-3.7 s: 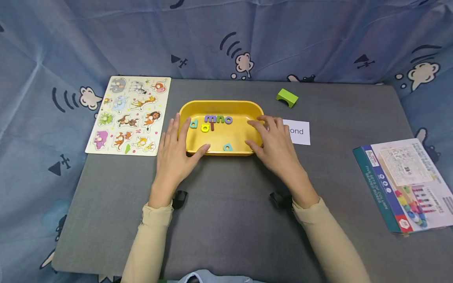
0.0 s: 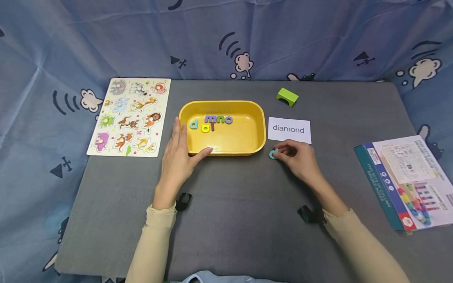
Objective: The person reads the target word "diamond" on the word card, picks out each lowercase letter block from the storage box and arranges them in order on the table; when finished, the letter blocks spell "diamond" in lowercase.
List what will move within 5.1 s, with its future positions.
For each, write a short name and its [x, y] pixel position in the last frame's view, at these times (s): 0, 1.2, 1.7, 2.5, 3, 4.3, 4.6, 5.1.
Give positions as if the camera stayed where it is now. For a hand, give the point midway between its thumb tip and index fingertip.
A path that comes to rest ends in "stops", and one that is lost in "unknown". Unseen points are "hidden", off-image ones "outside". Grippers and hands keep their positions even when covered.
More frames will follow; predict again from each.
dark red letter i block: [212, 127] [212, 127] [212, 127] [214, 130] [245, 134] [277, 155] stops
right hand: [281, 152] [244, 129] [223, 128] [222, 132] [253, 135] [285, 156] [285, 157] [281, 137]

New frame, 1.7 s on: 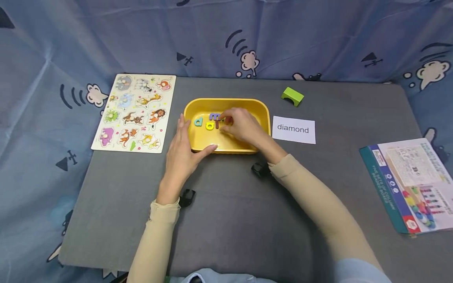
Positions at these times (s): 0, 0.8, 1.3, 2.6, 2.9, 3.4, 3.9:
dark red letter i block: [217, 124] [219, 128] [250, 133] [282, 154] stops
right hand: [227, 126] [227, 130] [258, 134] [289, 155] [289, 156] [286, 136] [247, 122]

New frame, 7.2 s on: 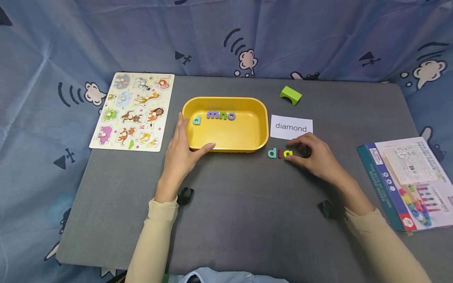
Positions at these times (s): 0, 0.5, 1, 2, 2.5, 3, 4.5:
purple letter m block: [213, 115] [213, 115] [213, 115] [215, 121] [215, 122] [220, 124] [290, 136]
right hand: [294, 151] [268, 128] [236, 120] [221, 124] [221, 123] [227, 129] [290, 137]

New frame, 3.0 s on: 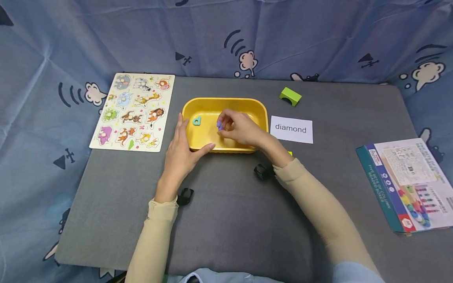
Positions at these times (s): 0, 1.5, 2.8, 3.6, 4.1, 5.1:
purple letter m block: [220, 125] [289, 137] [303, 156] stops
right hand: [227, 129] [290, 137] [305, 156] [303, 156] [303, 140] [241, 116]

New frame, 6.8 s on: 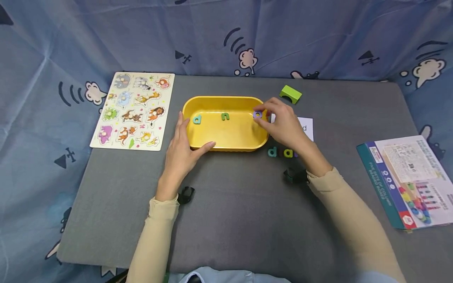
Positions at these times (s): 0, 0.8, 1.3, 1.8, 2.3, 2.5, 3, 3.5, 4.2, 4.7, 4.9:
purple letter o block: [258, 116] [298, 136] [310, 149] [314, 153] stops
right hand: [262, 116] [301, 136] [315, 149] [319, 153] [319, 155] [317, 150] [279, 123] [243, 115] [232, 123] stops

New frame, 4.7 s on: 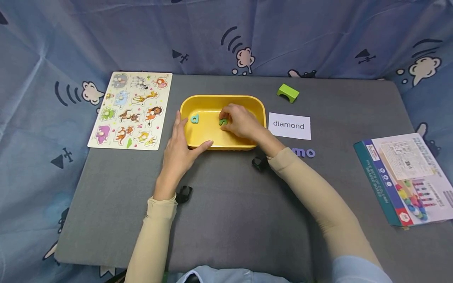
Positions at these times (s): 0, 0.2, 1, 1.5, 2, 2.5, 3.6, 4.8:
green letter n block: [223, 122] [224, 123] [215, 133] [210, 139] [221, 127] [260, 119] [328, 148] [323, 152]
right hand: [229, 125] [230, 124] [215, 141] [218, 140] [225, 131] [265, 122] [331, 149] [327, 153]

